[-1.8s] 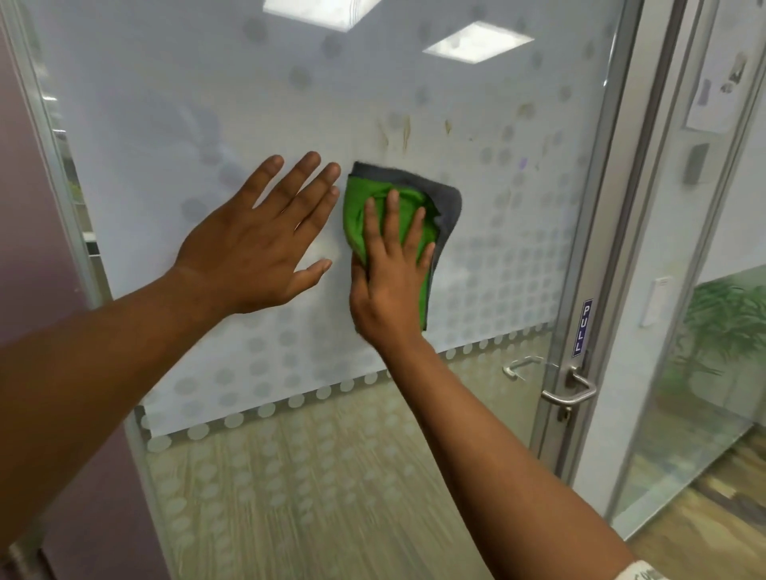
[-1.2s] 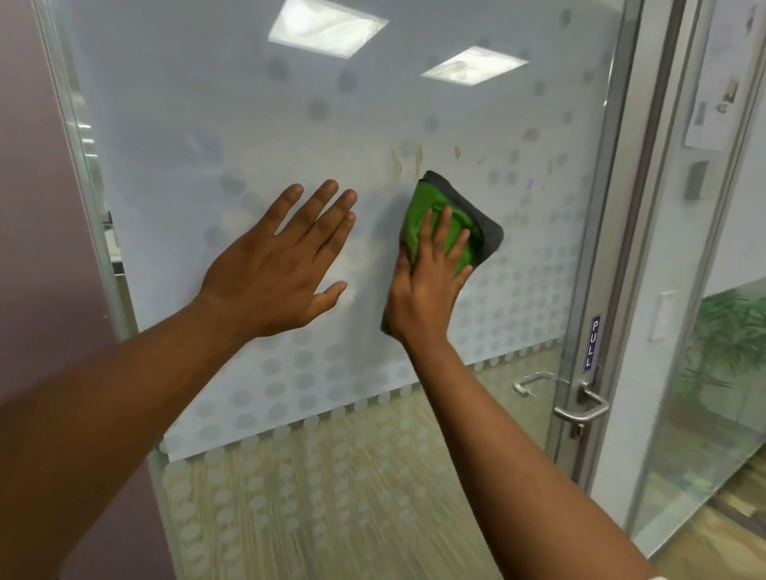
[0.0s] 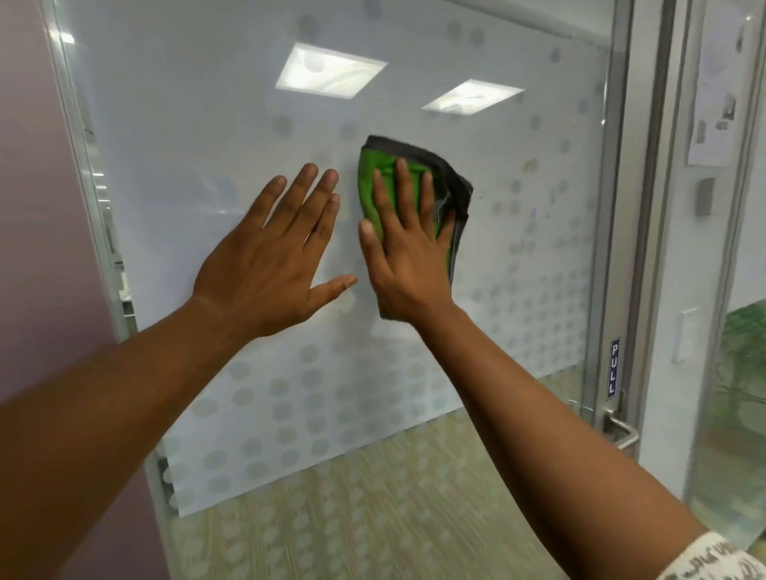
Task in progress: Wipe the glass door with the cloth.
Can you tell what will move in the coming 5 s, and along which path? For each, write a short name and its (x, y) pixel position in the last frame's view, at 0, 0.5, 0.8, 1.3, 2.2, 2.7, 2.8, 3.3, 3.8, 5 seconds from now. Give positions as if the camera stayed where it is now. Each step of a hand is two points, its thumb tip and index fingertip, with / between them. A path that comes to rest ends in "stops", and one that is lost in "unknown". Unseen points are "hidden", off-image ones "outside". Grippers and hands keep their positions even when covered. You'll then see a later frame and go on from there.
green cloth with grey edging: (412, 215) (413, 210) (449, 253) (520, 336) (529, 400) (483, 286) (478, 254) (478, 265) (506, 215) (533, 280)
left hand: (355, 277)/(335, 180) (353, 270)/(334, 180) (373, 277)/(363, 203) (418, 304)/(409, 228) (421, 305)/(412, 229) (420, 304)/(412, 227) (420, 304)/(412, 227) (421, 303)/(413, 227) (453, 264)/(440, 189) (472, 264)/(466, 199)
right hand: (367, 220)/(383, 170) (374, 213)/(388, 167) (414, 249)/(436, 214) (499, 320)/(523, 298) (529, 374)/(546, 365) (442, 290)/(458, 255) (437, 261)/(451, 223) (434, 271)/(449, 232) (466, 215)/(482, 180) (533, 245)/(551, 231)

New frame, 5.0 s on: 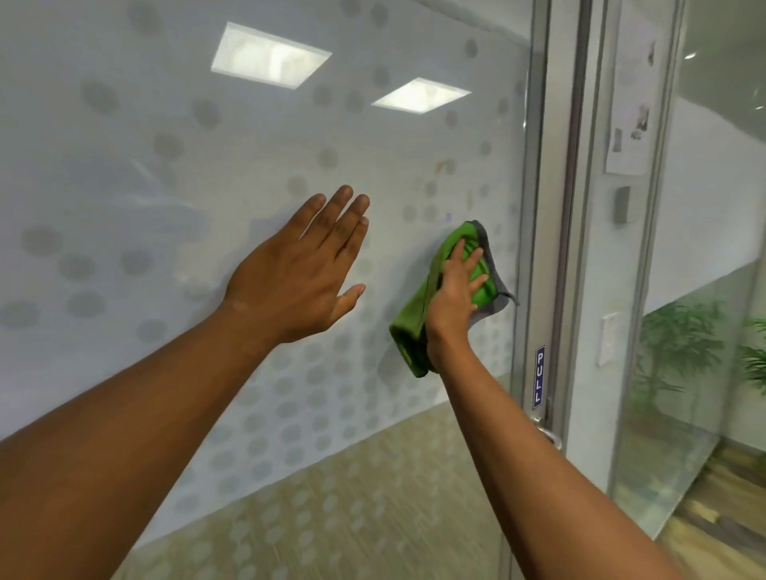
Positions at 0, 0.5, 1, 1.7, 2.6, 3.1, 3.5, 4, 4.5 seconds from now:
green cloth with grey edging: (450, 293) (455, 296) (472, 244) (443, 214) (452, 190) (432, 162) (387, 124) (371, 183) (403, 302)
left hand: (370, 279)/(365, 203) (370, 279)/(363, 205) (369, 278)/(364, 204) (369, 279)/(364, 205) (368, 277)/(364, 205) (367, 279)/(365, 206) (369, 281)/(362, 210) (265, 306)/(240, 215) (306, 392)/(301, 302)
right hand: (447, 256)/(469, 239) (429, 279)/(459, 246) (464, 217)/(473, 183) (416, 188)/(442, 153) (433, 161)/(454, 125) (402, 125)/(424, 84) (344, 108)/(341, 53) (318, 171)/(334, 122) (372, 282)/(399, 249)

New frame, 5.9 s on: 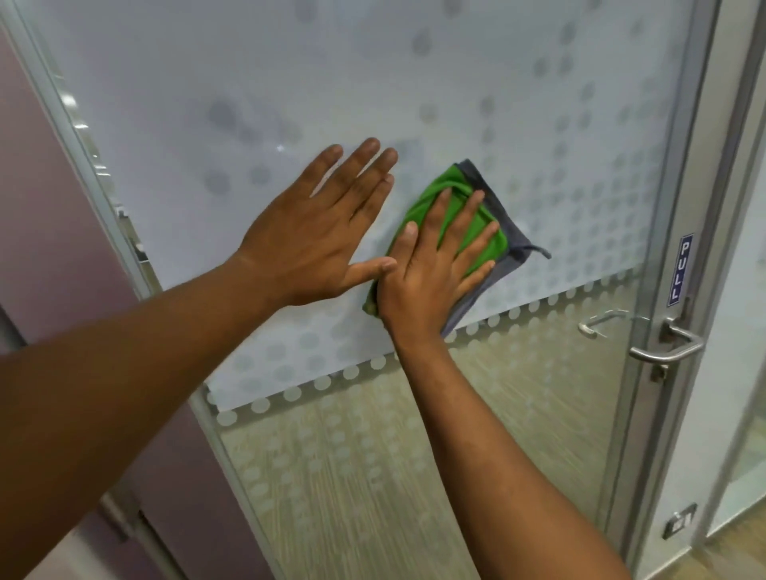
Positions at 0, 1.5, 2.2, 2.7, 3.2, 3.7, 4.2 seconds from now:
green cloth with grey edging: (445, 245) (445, 124) (609, 168) (581, 292) (497, 318) (436, 294) (476, 328)
left hand: (399, 257)/(393, 158) (402, 200)/(380, 83) (454, 209)/(441, 107) (456, 207)/(447, 105) (450, 205)/(445, 106) (446, 189)/(436, 103) (474, 242)/(443, 181)
right hand: (415, 228)/(450, 194) (388, 132)/(405, 74) (599, 139)/(624, 116) (594, 262)/(612, 253) (510, 295)/(534, 282) (454, 272)/(463, 235) (526, 293)/(507, 276)

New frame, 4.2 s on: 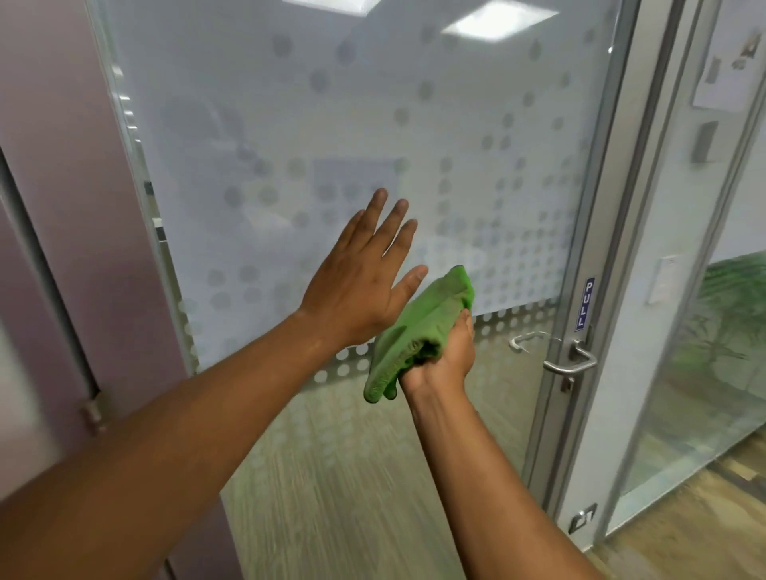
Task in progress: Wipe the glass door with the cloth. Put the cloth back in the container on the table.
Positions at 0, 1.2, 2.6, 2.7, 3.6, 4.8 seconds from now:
green cloth with grey edging: (421, 329) (734, 554) outside outside outside hidden
left hand: (421, 266)/(406, 220) (635, 501)/(646, 503) outside outside outside unknown
right hand: (458, 306)/(447, 292) outside/(738, 491) outside outside outside unknown

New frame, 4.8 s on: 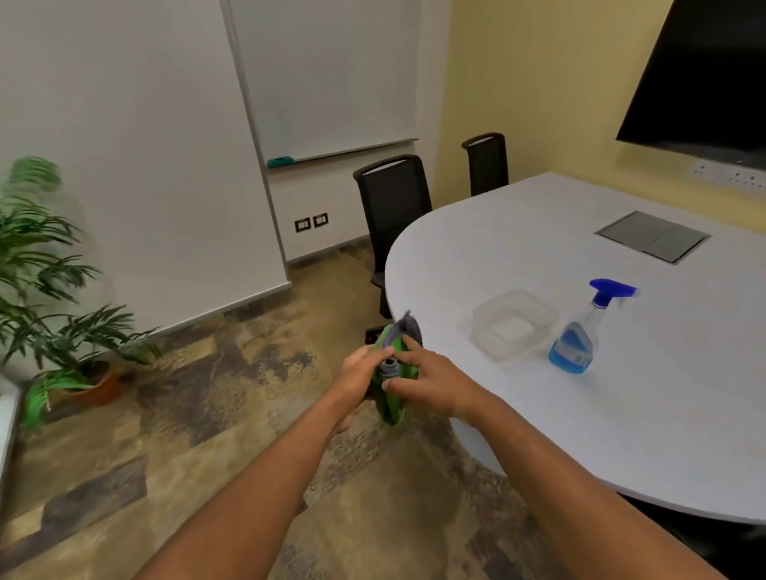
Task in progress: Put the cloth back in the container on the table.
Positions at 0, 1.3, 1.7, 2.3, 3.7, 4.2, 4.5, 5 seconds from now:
green cloth with grey edging: (393, 368) (491, 275) (506, 283) (515, 314) (495, 334) stops
left hand: (391, 347)/(398, 352) (479, 247)/(488, 271) (500, 264)/(505, 268) (505, 291)/(507, 281) (479, 322)/(486, 323) (484, 330)/(485, 331) (528, 308)/(539, 316) (584, 331)/(590, 324)
right hand: (383, 381)/(378, 354) (503, 265)/(494, 266) (518, 280)/(513, 290) (522, 317)/(530, 319) (501, 321)/(513, 322) (504, 327)/(509, 329) (566, 325)/(561, 332) (576, 329)/(602, 326)

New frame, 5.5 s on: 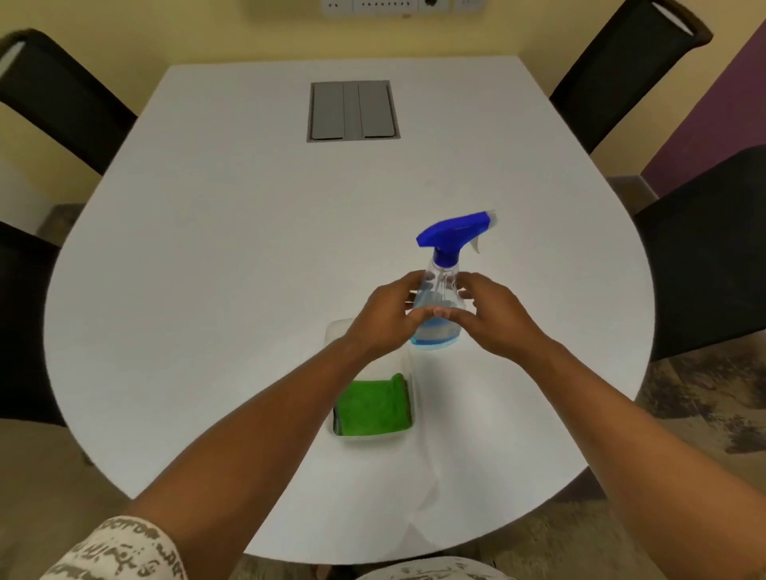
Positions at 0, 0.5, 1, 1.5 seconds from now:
spray bottle with blue trigger head: (439, 291) (351, 304) (363, 333) (369, 330)
left hand: (442, 305)/(431, 276) (347, 316)/(339, 286) (353, 337)/(353, 316) (347, 339)/(346, 307)
right hand: (437, 307)/(446, 278) (350, 317)/(361, 290) (364, 341)/(372, 319) (401, 329)/(408, 298)

